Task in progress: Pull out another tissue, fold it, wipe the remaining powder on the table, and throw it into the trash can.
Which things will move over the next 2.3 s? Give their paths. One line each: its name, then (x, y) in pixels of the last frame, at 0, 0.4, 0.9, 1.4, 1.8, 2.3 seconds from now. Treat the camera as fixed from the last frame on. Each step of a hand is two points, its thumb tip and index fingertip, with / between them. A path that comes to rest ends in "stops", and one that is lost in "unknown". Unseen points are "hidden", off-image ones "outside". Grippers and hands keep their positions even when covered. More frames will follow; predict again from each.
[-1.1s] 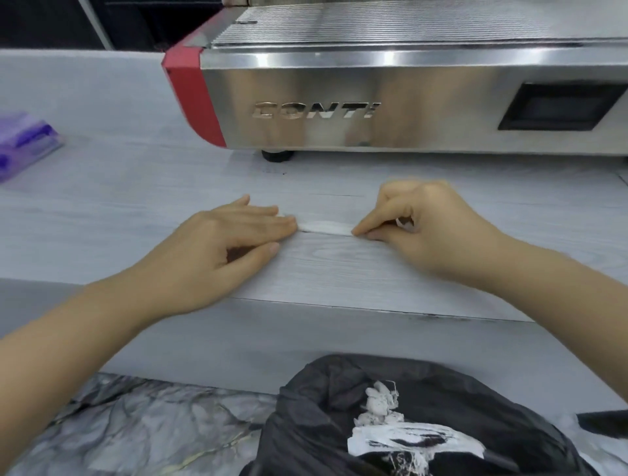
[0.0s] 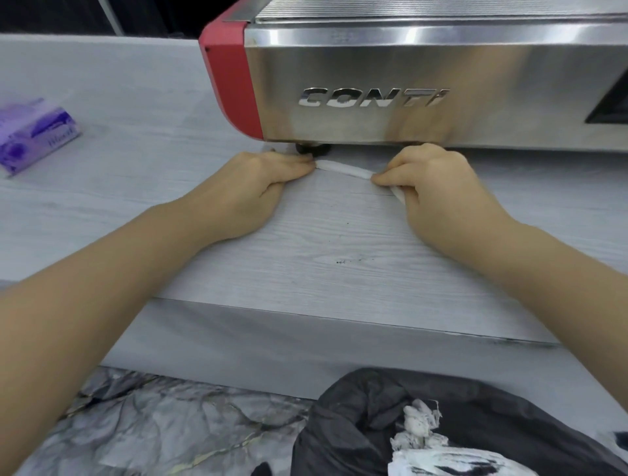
folded white tissue: (344, 170) (320, 228) (312, 196) (367, 252) (488, 303) outside
left hand: (281, 177)/(313, 160) (265, 242)/(278, 224) (264, 202)/(273, 193) (321, 276)/(328, 263) (432, 314)/(442, 308) outside/(508, 466)
right hand: (401, 182)/(376, 181) (389, 237)/(365, 237) (362, 188)/(340, 188) (414, 243)/(402, 239) (549, 294)/(536, 295) outside

